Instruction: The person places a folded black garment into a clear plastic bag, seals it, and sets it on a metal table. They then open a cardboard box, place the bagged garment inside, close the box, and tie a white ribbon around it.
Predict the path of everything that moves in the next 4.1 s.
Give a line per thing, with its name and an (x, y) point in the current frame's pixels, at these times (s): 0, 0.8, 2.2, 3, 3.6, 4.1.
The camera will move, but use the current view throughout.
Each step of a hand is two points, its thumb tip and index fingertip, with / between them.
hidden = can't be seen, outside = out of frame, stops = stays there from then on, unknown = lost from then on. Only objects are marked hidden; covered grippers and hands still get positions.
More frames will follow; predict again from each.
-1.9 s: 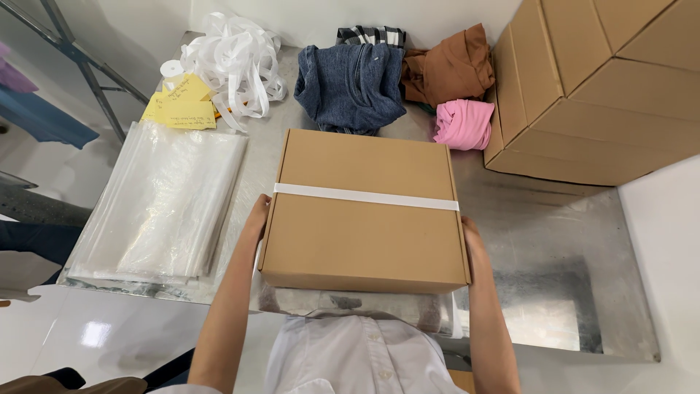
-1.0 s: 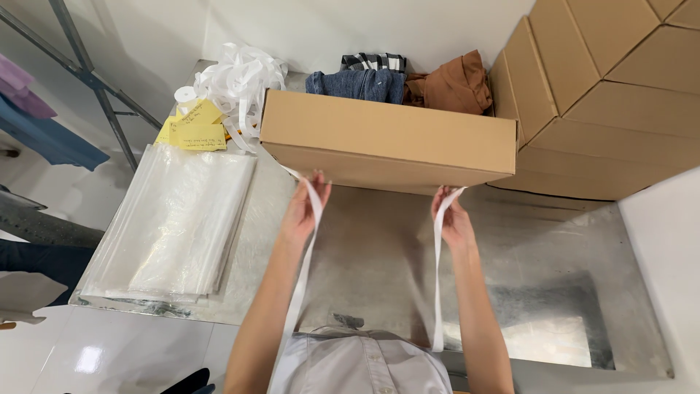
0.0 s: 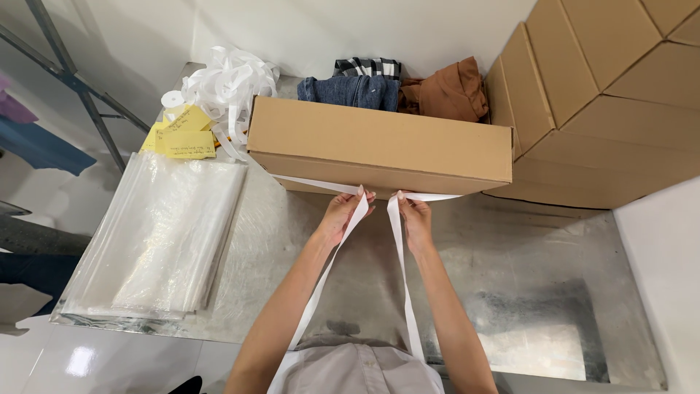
brown cardboard box: (378, 148) (378, 148) (378, 148) (378, 148) (380, 139) (388, 134)
right hand: (396, 193)/(396, 191) (400, 189)/(399, 187) (429, 189)/(426, 185) (372, 188)/(373, 188) (372, 186)/(373, 183) (383, 181)/(382, 181)

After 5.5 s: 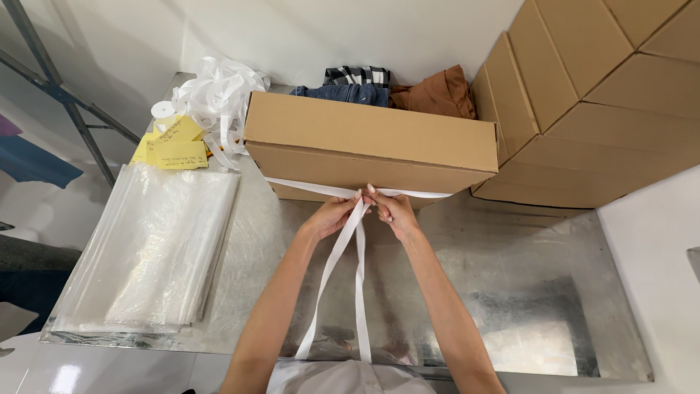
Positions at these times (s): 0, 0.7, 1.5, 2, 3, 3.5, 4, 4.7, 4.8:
left hand: (365, 190)/(371, 197) (363, 193)/(364, 199) (366, 190)/(366, 191) (364, 188)/(362, 187) (365, 182)/(360, 189) (355, 205)/(355, 207) (369, 187)/(369, 198) (412, 106)/(412, 113) (409, 107)/(408, 113)
right hand: (366, 183)/(379, 205) (364, 184)/(376, 210) (359, 208)/(361, 207) (360, 202)/(367, 196) (369, 192)/(361, 194) (371, 183)/(364, 189) (365, 194)/(361, 195) (360, 205)/(357, 205) (359, 205)/(356, 205)

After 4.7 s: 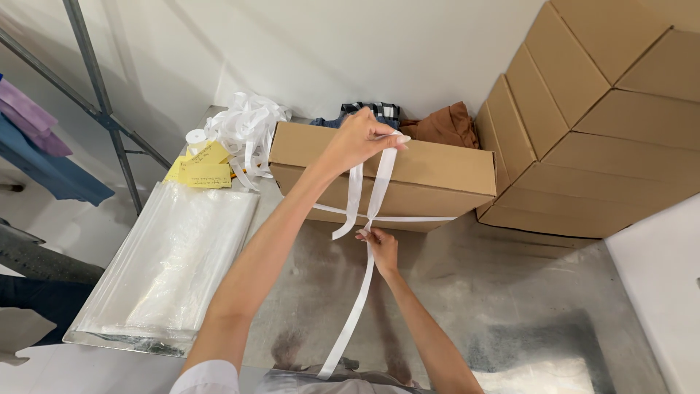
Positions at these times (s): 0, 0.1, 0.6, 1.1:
left hand: (404, 139)/(404, 144) (402, 140)/(402, 145) (391, 177)/(394, 145) (382, 197)/(384, 146)

